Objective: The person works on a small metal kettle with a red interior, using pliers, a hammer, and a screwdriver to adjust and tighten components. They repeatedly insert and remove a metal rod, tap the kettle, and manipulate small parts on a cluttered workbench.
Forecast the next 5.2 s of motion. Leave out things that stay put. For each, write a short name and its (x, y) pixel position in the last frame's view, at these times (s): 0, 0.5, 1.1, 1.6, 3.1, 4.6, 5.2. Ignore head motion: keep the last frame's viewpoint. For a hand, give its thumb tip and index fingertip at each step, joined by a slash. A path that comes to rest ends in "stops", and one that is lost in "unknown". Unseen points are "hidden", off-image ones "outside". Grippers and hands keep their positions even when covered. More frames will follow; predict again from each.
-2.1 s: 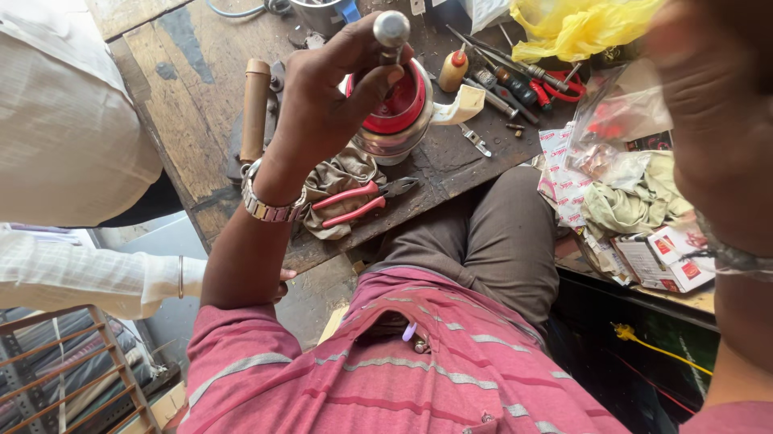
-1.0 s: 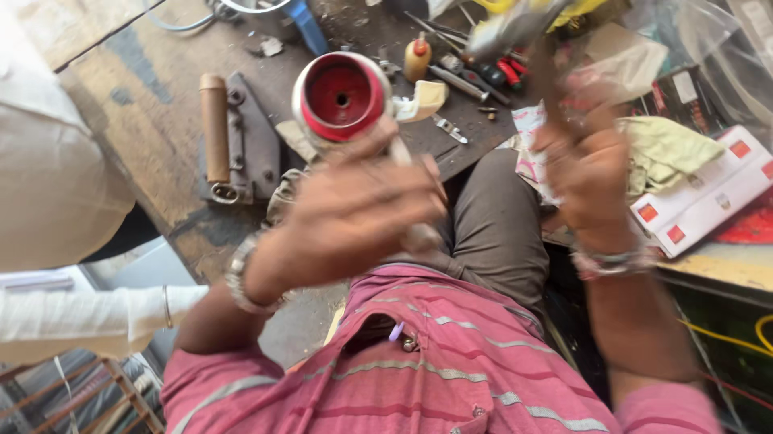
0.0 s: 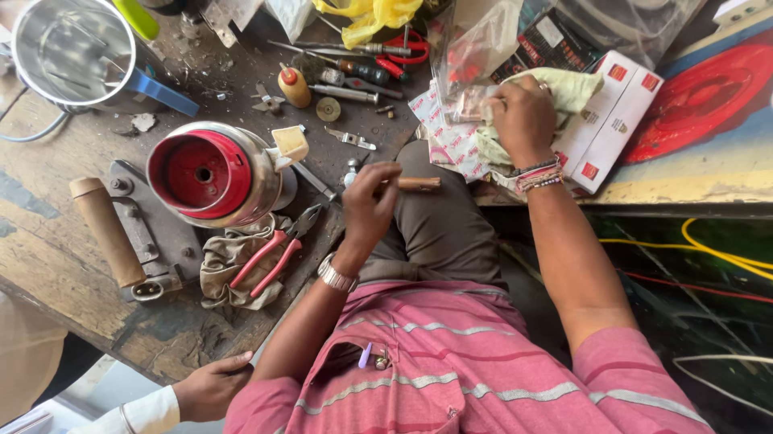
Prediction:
steel punch rod: (314, 181) (314, 181) (314, 181) (314, 181) (314, 181) (100, 165) (105, 150)
ball-peen hammer with wooden handle: (393, 182) (393, 182) (393, 182) (393, 182) (335, 233) (436, 175) (420, 184)
small clear bag of copper bushings: (475, 104) (416, 111) (430, 117) (484, 107) hidden (484, 99) (484, 99)
left hand: (395, 180)/(396, 170) (389, 102)/(406, 109) (421, 115)/(413, 108) (413, 161)/(404, 133) (346, 243)/(342, 222) (110, 160)/(58, 147) (131, 152)/(83, 136)
right hand: (489, 102)/(497, 97) (440, 109)/(429, 104) (433, 130)/(430, 111) (507, 100)/(514, 88) (269, 107)/(275, 99) (426, 200)/(424, 182) (414, 207)/(413, 188)

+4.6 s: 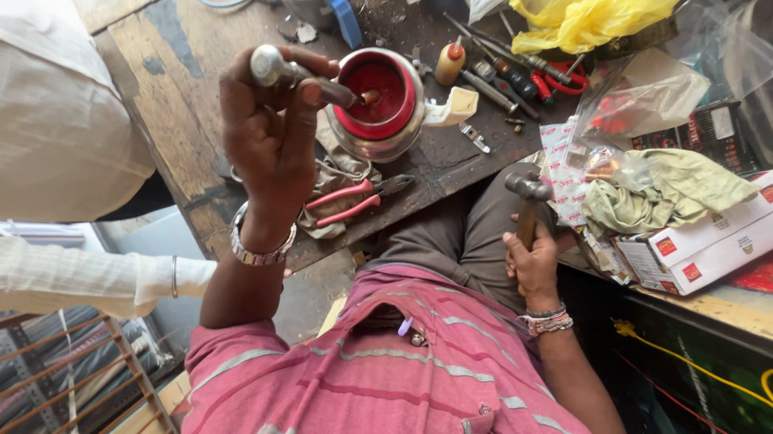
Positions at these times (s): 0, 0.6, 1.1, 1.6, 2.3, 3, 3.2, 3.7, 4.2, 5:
steel punch rod: (302, 78) (312, 68) (313, 59) (351, 45) (361, 59) (358, 54) (359, 51) (355, 57) (350, 55) (355, 66)
ball-peen hammer with wooden handle: (527, 217) (507, 218) (502, 218) (495, 218) (549, 52) (611, 38) (555, 30) (435, 12) outside (479, 41)
left hand: (312, 77)/(283, 49) (329, 79)/(303, 49) (335, 71)/(308, 39) (372, 63)/(352, 29) (374, 91)/(372, 68) (377, 91)/(373, 63) (379, 89)/(374, 64) (373, 90)/(369, 66) (375, 91)/(370, 68) (376, 103)/(373, 85)
right hand: (505, 235)/(510, 217) (491, 236)/(497, 218) (488, 237)/(496, 216) (485, 238)/(494, 216) (551, 134)/(604, 38) (555, 87)/(570, 41) (516, 99)/(537, 58) (511, 103)/outside (561, 61)/outside (578, 104)/(525, 25)

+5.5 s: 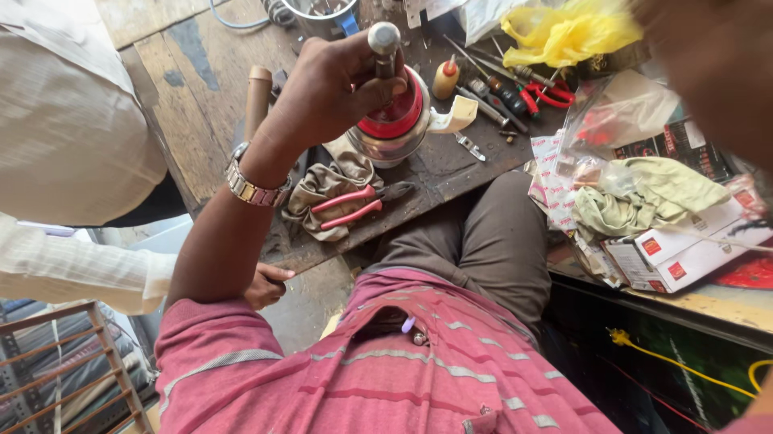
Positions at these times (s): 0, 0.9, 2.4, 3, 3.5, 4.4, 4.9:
steel jar with red base and white handle: (390, 117) (390, 117) (390, 95) (467, 98) (449, 122) (445, 145) (432, 155)
steel punch rod: (384, 54) (376, 58) (429, 106) stops
ball-peen hammer with wooden handle: (529, 15) (564, 50) (491, 180) (537, 153) stops
small copper bushing: hidden hidden (405, 91) (467, 97) (457, 110) (442, 131) (429, 141)
red-handled scissors: (547, 92) (547, 92) (547, 92) hidden hidden (551, 114) (578, 125)
left hand: (403, 86)/(398, 71) (402, 76)/(399, 60) (430, 122)/(369, 41) (431, 79)/(466, 77) (412, 100)/(442, 95) (410, 109)/(446, 108) (395, 125)/(432, 123)
right hand: (546, 60)/(528, 7) (575, 73)/outside (508, 214)/(515, 193) (556, 93)/(578, 60) (546, 44)/(547, 45) (571, 115)/(561, 99) (714, 133)/(732, 79)

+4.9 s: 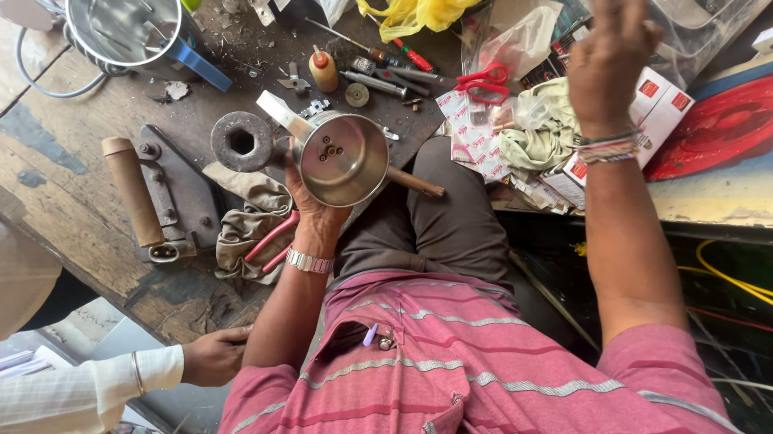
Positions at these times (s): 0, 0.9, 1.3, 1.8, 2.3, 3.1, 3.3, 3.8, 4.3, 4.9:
steel jar with red base and white handle: (342, 159) (361, 124) (364, 122) (384, 149) (384, 151) (386, 152) (385, 156) (382, 177) (354, 194) (360, 190)
red-handled scissors: (473, 83) (473, 83) (473, 83) (473, 83) (473, 83) (473, 83) (473, 83) (473, 83) (453, 82) (476, 27)
T-handle tap wrench with reamer: hidden (420, 160) (419, 161) (457, 162) (461, 171) (462, 183) (461, 190) (455, 195) (428, 194) (435, 188)
left hand: (286, 149)/(327, 130) (307, 105)/(337, 91) (317, 98)/(341, 86) (362, 104)/(379, 107) (343, 103)/(367, 96) (341, 105)/(377, 110) (351, 129)/(364, 120) (347, 154)/(362, 142) (311, 167)/(331, 163) (318, 161)/(338, 158)
right hand: (599, 41)/outside (436, 180)/(436, 154) (442, 180)/(431, 153) (475, 175)/(464, 161) (464, 185)/(464, 163) (490, 203)/(472, 185) (473, 185)/(460, 171) (474, 166)/(444, 174) (451, 95)/(448, 61) (477, 85)/(469, 98)

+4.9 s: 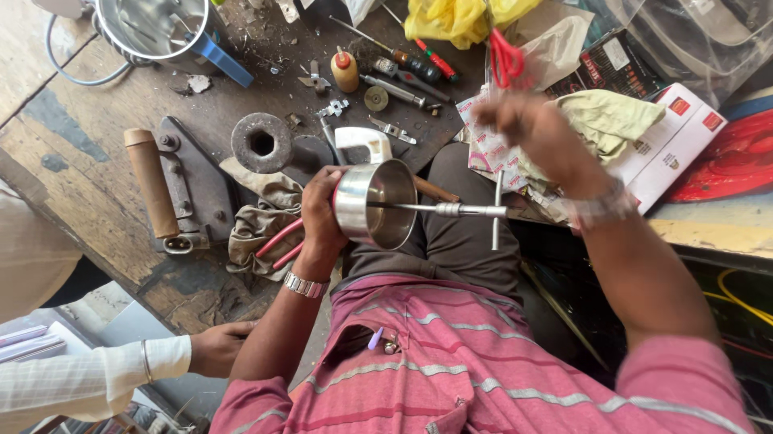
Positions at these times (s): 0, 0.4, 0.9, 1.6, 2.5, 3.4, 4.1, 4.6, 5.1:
steel jar with red base and white handle: (373, 204) (388, 198) (385, 192) (391, 186) (393, 184) (386, 186) (406, 201) (400, 209) (403, 202)
red-handled scissors: (501, 48) (470, 64) stops
T-handle tap wrench with reamer: (449, 210) (460, 224) (461, 226) (463, 210) (454, 208) (448, 204) (454, 233) (454, 237) (458, 226)
left hand: (332, 173)/(353, 170) (351, 161)/(377, 159) (342, 157)/(372, 149) (355, 153)/(376, 144) (383, 164)/(379, 136) (354, 133)/(380, 144) (370, 189)/(386, 161) (364, 191)/(386, 164) (369, 182)/(386, 159)
right hand: (499, 108)/(489, 119) (485, 239)/(464, 231) (468, 245)/(459, 217) (473, 212)/(461, 195) (461, 226)/(453, 197) (456, 228)/(446, 203) (436, 228)/(430, 204) (445, 218)/(429, 205) (461, 207)/(442, 198)

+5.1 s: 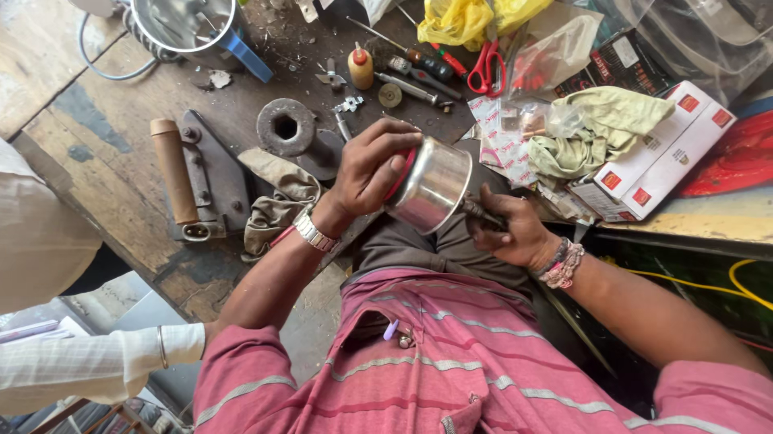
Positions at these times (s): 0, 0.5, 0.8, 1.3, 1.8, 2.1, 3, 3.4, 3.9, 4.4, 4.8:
steel jar with red base and white handle: (428, 183) (439, 174) (418, 157) (420, 161) (432, 169) (426, 159) (412, 140) (402, 143) (409, 159) (410, 156) (405, 152)
T-handle tap wrench with reamer: (478, 212) (478, 217) (474, 187) (474, 193) (483, 202) (476, 195) (455, 149) (450, 154) (448, 174) (442, 166) (446, 162)
left hand: (395, 162)/(411, 142) (403, 152)/(421, 138) (397, 103)/(415, 113) (402, 106)/(409, 119) (407, 123)/(419, 117) (399, 111)/(415, 107) (371, 96)/(387, 96) (356, 102)/(376, 101) (378, 112)/(392, 114) (378, 107)/(391, 114) (372, 105)/(387, 109)
right hand: (482, 192)/(462, 185) (484, 184)/(463, 192) (481, 201)/(472, 191) (480, 202)/(473, 188) (470, 213)/(466, 193) (478, 211)/(469, 186) (473, 173)/(463, 123) (507, 168)/(531, 94) (467, 173)/(455, 183) (466, 199)/(465, 182) (473, 195)/(467, 149)

